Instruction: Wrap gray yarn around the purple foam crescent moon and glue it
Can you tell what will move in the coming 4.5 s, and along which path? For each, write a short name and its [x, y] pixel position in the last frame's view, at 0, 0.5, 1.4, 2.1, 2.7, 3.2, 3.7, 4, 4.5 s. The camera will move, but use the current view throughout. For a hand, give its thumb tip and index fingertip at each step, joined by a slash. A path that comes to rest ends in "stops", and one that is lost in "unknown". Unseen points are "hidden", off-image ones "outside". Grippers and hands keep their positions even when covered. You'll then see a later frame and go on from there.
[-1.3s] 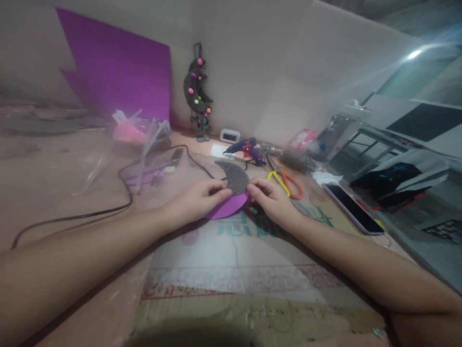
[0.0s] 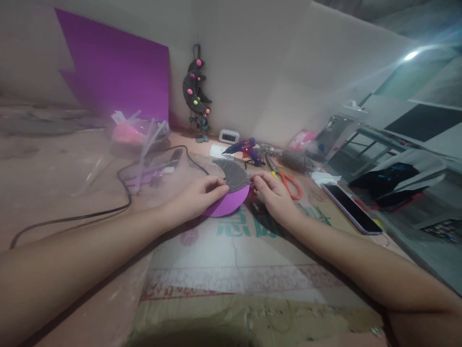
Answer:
purple foam crescent partly wrapped in yarn: [238, 190] [238, 187] [231, 178] [215, 164] [217, 162] [226, 169] stops
blue hot glue gun: [243, 147] [243, 147] [243, 147] [243, 147] [243, 147] [243, 147] [247, 145] [244, 148] [282, 135]
gray yarn strand: [310, 209] [313, 211] [242, 196] [244, 184] [366, 173] [274, 248] stops
left hand: [231, 188]/[227, 196] [230, 185]/[228, 190] [221, 175]/[221, 183] [207, 162]/[206, 167] [210, 163]/[206, 170] [216, 168]/[214, 178] [217, 170]/[218, 172] [218, 171]/[219, 173] [216, 169]/[215, 174]
right hand: [254, 177]/[251, 182] [242, 193]/[246, 198] [246, 198]/[248, 199] [276, 210]/[253, 192] [428, 130]/[399, 151] [289, 182]/[279, 178] [255, 158]/[255, 149] [246, 161]/[246, 151] [272, 147]/[269, 147]

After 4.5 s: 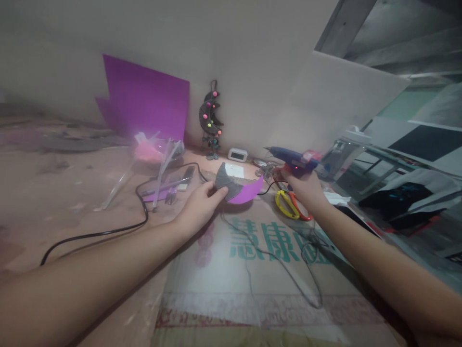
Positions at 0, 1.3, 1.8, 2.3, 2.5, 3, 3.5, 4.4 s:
purple foam crescent partly wrapped in yarn: [238, 192] [237, 189] [237, 189] [237, 186] [238, 186] [240, 186] [238, 185] [250, 202]
blue hot glue gun: [294, 161] [273, 214] [272, 214] [274, 214] [274, 212] [274, 213] [275, 213] [287, 201]
left hand: [230, 189]/[228, 193] [230, 190]/[222, 198] [231, 191]/[224, 199] [228, 189]/[221, 199] [227, 187]/[224, 197] [226, 184]/[224, 196] [228, 186]/[226, 197] [237, 199]/[231, 175]
right hand: [282, 169]/[279, 168] [260, 216]/[269, 218] [260, 218]/[269, 219] [261, 218]/[264, 217] [261, 217]/[268, 216] [262, 217]/[270, 218] [263, 216]/[270, 217] [274, 203]/[277, 200]

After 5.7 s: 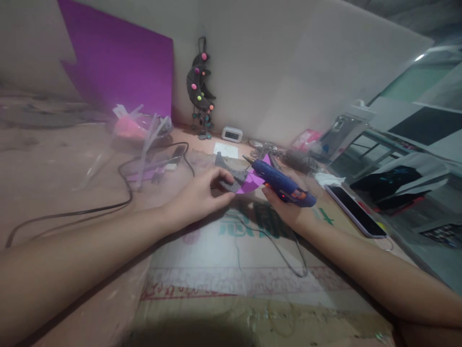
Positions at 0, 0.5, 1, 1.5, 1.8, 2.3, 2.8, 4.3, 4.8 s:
purple foam crescent partly wrapped in yarn: [244, 183] [243, 183] [243, 184] [231, 167] [228, 163] [229, 162] [229, 162] [231, 164] [232, 166]
blue hot glue gun: [282, 183] [281, 183] [281, 183] [275, 186] [269, 188] [267, 189] [266, 189] [271, 187] [272, 184]
left hand: [233, 194]/[231, 185] [230, 194]/[230, 189] [233, 178]/[233, 169] [217, 162]/[212, 171] [213, 161]/[209, 169] [213, 161]/[206, 171] [214, 161]/[209, 172] [215, 163]/[211, 170] [217, 165]/[214, 171]
right hand: [264, 185]/[270, 182] [263, 186]/[270, 184] [263, 186]/[270, 183] [258, 192]/[262, 192] [255, 195]/[257, 194] [255, 196]/[263, 198] [256, 195]/[266, 199] [258, 191]/[267, 195] [260, 188]/[269, 191]

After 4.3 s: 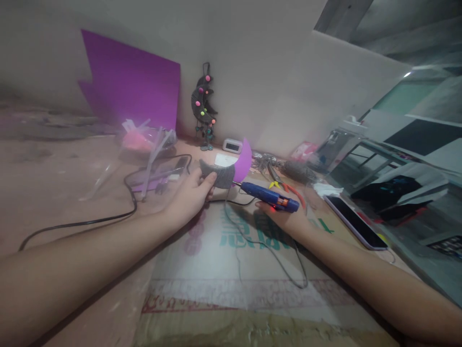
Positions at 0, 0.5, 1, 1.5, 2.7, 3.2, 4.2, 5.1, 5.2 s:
blue hot glue gun: [270, 198] [272, 194] [274, 192] [286, 187] [279, 192] [274, 195] [274, 190] stops
left hand: [217, 175]/[213, 182] [218, 176]/[216, 182] [221, 179]/[213, 187] stops
right hand: [258, 201]/[267, 205] [260, 199]/[269, 202] [261, 196]/[270, 201] [267, 193]/[265, 190] [263, 196]/[266, 197] [260, 199]/[267, 202] [261, 194]/[267, 198] stops

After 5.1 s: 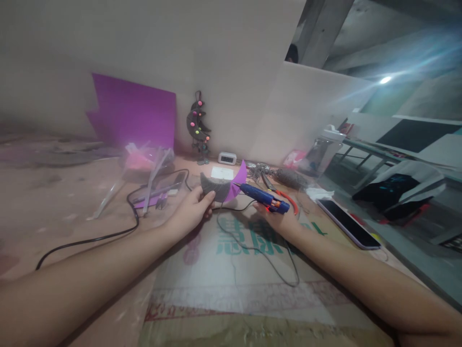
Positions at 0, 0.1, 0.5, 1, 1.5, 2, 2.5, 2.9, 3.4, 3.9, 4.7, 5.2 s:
blue hot glue gun: [263, 199] [263, 199] [260, 201] [259, 202] [256, 206] [282, 168] [247, 163] [246, 169] [248, 173] stops
gray yarn strand: [269, 260] [269, 260] [269, 260] [269, 260] [269, 260] [269, 260] [269, 260] [269, 260] [269, 260] [238, 237] [236, 242] [242, 247]
left hand: [218, 193]/[211, 198] [218, 192]/[211, 198] [218, 192]/[212, 198] [217, 191]/[211, 197] [216, 190]/[210, 196] [219, 194]/[214, 201] [220, 196]/[218, 198] [218, 194]/[218, 199] [218, 193]/[216, 205] [221, 199]/[221, 200] [221, 196]/[219, 204] [220, 198]/[220, 197]
right hand: [254, 202]/[261, 206] [253, 203]/[260, 206] [252, 206]/[260, 210] [251, 206]/[260, 210] [250, 210]/[260, 214] [284, 170]/[276, 176] [248, 165]/[249, 164] [254, 174]/[259, 161] [236, 209]/[234, 205] [230, 221]/[228, 225] [228, 223]/[236, 214] [231, 216]/[228, 222]

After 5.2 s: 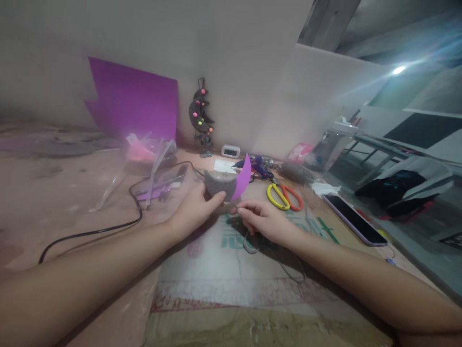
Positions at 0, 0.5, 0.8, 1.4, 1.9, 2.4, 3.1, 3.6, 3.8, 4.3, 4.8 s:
purple foam crescent partly wrapped in yarn: [233, 189] [237, 199] [237, 189] [242, 190] [242, 195] [234, 187] [245, 201] [245, 206] [239, 194] [250, 190] [256, 182]
gray yarn strand: [247, 241] [274, 249] [282, 264] [277, 253] [277, 256] [278, 258] [290, 268] [287, 263] [285, 258] [289, 255] [279, 249]
left hand: [225, 192]/[224, 190] [226, 201]/[230, 192] [228, 193]/[224, 199] [232, 196]/[225, 202] [233, 203]/[232, 205] [228, 193]/[227, 196] [233, 204]/[238, 206] [234, 197]/[235, 191] [231, 191]/[232, 188] [234, 174]/[234, 176] [249, 161]/[247, 160]
right hand: [237, 211]/[232, 216] [252, 203]/[251, 204] [246, 215]/[244, 216] [253, 190]/[251, 204] [252, 191]/[254, 205] [245, 208]/[238, 210] [254, 204]/[256, 205] [260, 196]/[249, 192] [259, 203]/[251, 198] [260, 184]/[257, 193] [263, 188]/[260, 183]

